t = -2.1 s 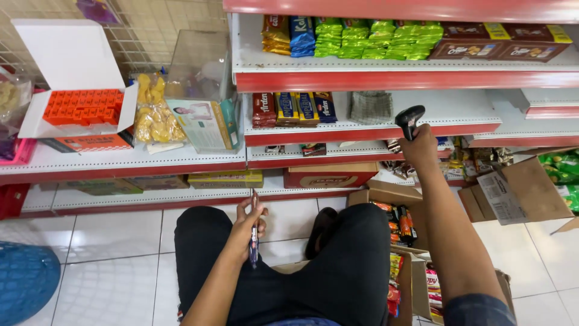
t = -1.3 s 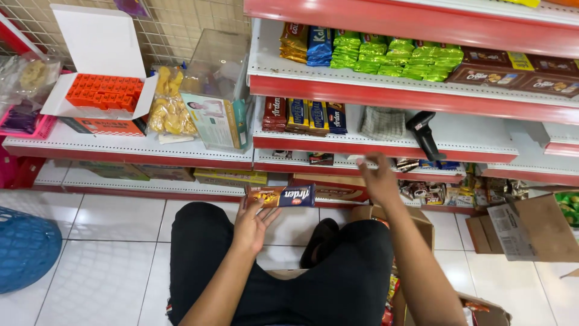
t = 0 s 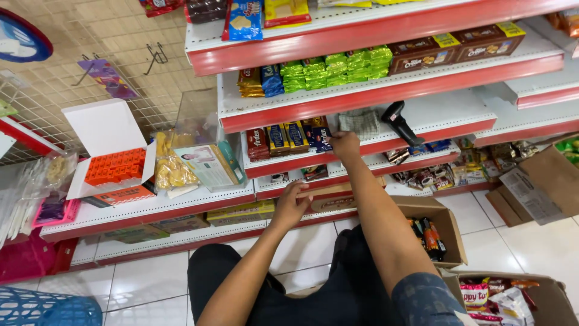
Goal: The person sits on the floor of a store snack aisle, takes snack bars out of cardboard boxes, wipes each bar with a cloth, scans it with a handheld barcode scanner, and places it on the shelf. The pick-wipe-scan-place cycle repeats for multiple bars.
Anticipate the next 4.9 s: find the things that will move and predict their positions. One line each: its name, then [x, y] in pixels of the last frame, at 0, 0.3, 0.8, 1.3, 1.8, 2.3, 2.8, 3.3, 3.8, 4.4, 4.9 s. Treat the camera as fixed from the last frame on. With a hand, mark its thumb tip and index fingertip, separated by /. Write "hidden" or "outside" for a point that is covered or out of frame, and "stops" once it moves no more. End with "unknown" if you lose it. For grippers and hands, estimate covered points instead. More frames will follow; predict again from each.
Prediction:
left hand: [311, 196]/[306, 186] [308, 203]/[304, 193] [313, 188]/[309, 178] [320, 172]/[312, 153] [319, 171]/[313, 153] [304, 165]/[295, 154] [306, 165]/[298, 157] [427, 266]/[420, 259] [422, 267]/[414, 262] stops
right hand: [326, 138]/[329, 136] [322, 132]/[328, 131] [322, 129]/[330, 128] [311, 133]/[316, 119] [312, 130]/[319, 116] [418, 249]/[422, 248] [405, 311]/[407, 310] outside [383, 321]/outside [379, 312]/outside [385, 308]/outside

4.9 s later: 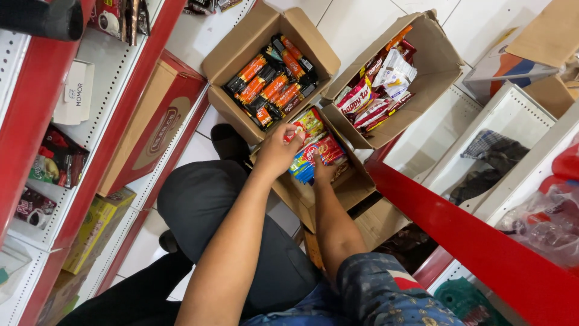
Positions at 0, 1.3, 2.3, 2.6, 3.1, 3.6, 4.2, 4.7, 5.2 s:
blue and brown Arden snack bar: [337, 169] [337, 169] [327, 178] [329, 180] [303, 154] [63, 286] outside outside outside
blue Slai O'lai snack pack: [304, 163] [304, 156] [308, 164] [306, 168] [276, 200] [233, 246] hidden hidden hidden
red Slai O'lai snack pack: [327, 149] [324, 134] [327, 150] [327, 150] hidden hidden hidden hidden hidden
left hand: [303, 133]/[294, 129] [305, 134]/[296, 129] [307, 137]/[297, 129] [305, 137]/[296, 132] [300, 140]/[288, 123] [95, 243]/[98, 219] [79, 297]/[106, 270] [44, 301]/[78, 264] [36, 311]/[49, 259]
right hand: [314, 151]/[331, 153] [311, 135]/[319, 132] [325, 165]/[327, 170] [328, 173]/[337, 181] [305, 158]/[307, 154] [64, 146]/[50, 129] [33, 128]/[10, 114] outside outside

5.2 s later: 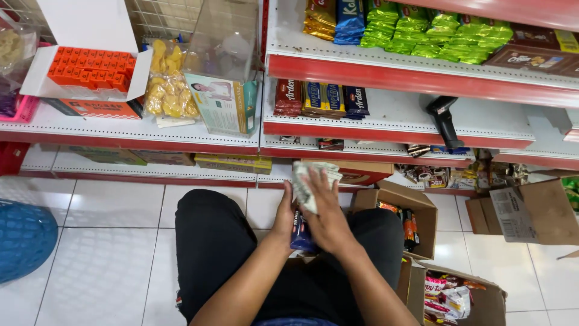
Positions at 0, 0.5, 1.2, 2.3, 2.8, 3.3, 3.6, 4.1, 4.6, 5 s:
black handheld barcode scanner: [444, 121] [444, 121] [448, 117] [325, 180] [454, 113] [443, 112] [449, 123] stops
green checked cloth: [314, 183] [389, 166] [408, 109] stops
blue and brown Arden snack bar: [302, 226] [288, 211] [278, 202] [265, 199] [284, 213] [291, 206] [309, 187] [369, 153] [364, 99] [359, 96]
left hand: [284, 183]/[317, 177] [280, 192]/[294, 186] [266, 196]/[273, 186] [253, 178]/[273, 180] [275, 208]/[278, 194] [284, 208]/[282, 194] [303, 191]/[299, 176] [299, 189]/[300, 178] [295, 198]/[299, 193] [290, 201]/[295, 197]
right hand: [310, 202]/[310, 174] [413, 157]/[408, 157] [444, 134]/[469, 120] [336, 200]/[332, 179] [444, 132]/[460, 125] [435, 128]/[440, 126] [340, 191]/[339, 178] [368, 173]/[368, 163] [370, 99]/[372, 98] [361, 96]/[367, 97]

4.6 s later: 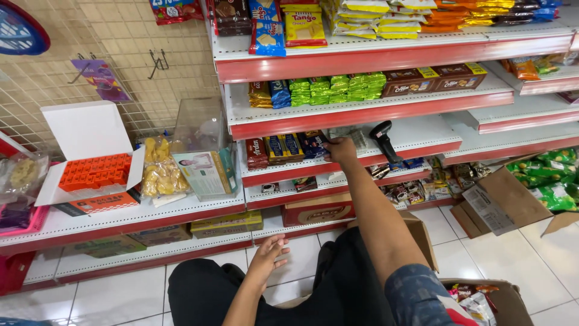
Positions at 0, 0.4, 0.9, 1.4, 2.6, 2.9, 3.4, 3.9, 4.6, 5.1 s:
green checked cloth: [355, 138] [355, 138] [355, 138] [355, 138] [355, 138] [355, 138] [355, 138] [355, 138] [355, 186] [306, 257]
blue and brown Arden snack bar: [315, 143] [312, 142] [312, 163] stops
blue and brown Arden snack bar: hidden hidden hidden hidden hidden hidden outside [379, 252] [278, 279] [279, 263]
left hand: [281, 240]/[284, 236] [278, 245]/[283, 242] [285, 243]/[290, 240] [408, 280]/[411, 273] [408, 291]/[406, 293] [408, 291]/[405, 294] [404, 293]/[396, 290] [379, 242]/[379, 237] [274, 264]/[274, 258] [292, 255]/[283, 240]
right hand: [323, 144]/[326, 143] [317, 143]/[323, 143] [331, 142]/[332, 140] outside [380, 323]/outside [380, 321]/[382, 325] outside [395, 253]/[391, 245] [368, 185]/[362, 178] [310, 267]/[306, 253]

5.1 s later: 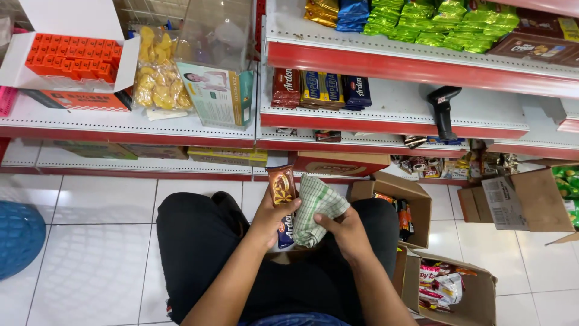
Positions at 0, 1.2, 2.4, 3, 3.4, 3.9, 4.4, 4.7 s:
black handheld barcode scanner: [442, 110] [442, 110] [442, 110] [443, 105] [364, 164] [309, 188] [452, 118] [442, 102]
green checked cloth: [317, 208] [286, 213] [419, 113] [393, 103] stops
blue and brown Arden snack bar: [283, 205] [291, 203] [271, 209] [265, 199] [259, 193] [264, 198] [274, 212] [276, 207]
left hand: [300, 200]/[292, 180] [263, 178]/[290, 185] [262, 186]/[276, 183] [256, 187]/[266, 182] [247, 178]/[266, 174] [258, 182]/[275, 184] [269, 199]/[274, 194] [270, 198]/[279, 199]
right hand: [316, 217]/[314, 200] [312, 221]/[291, 211] [419, 136]/[421, 119] [436, 124]/[458, 109] [359, 181]/[362, 171] [314, 208]/[317, 195] [441, 136]/[462, 120] [430, 121]/[444, 117]

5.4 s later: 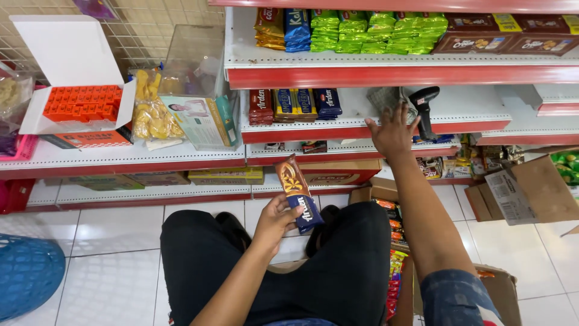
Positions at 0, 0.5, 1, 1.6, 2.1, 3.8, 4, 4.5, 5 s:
blue and brown Arden snack bar: [299, 194] [351, 144] [358, 100] [348, 97] [344, 96] hidden hidden hidden hidden
left hand: [300, 208]/[296, 196] [347, 164]/[334, 142] [331, 140]/[332, 114] [322, 134]/[327, 99] [321, 129]/[329, 96] [387, 219]/[384, 210] [385, 247]/[387, 242] [385, 257]/[378, 247] [386, 256]/[378, 246]
right hand: [367, 120]/[386, 106] [353, 167]/[357, 155] [361, 110]/[370, 104] [346, 110]/[353, 101] [344, 117]/[345, 98] [367, 299]/[362, 301] [360, 299]/[356, 301] [357, 300]/[351, 298] [353, 308]/[351, 307]

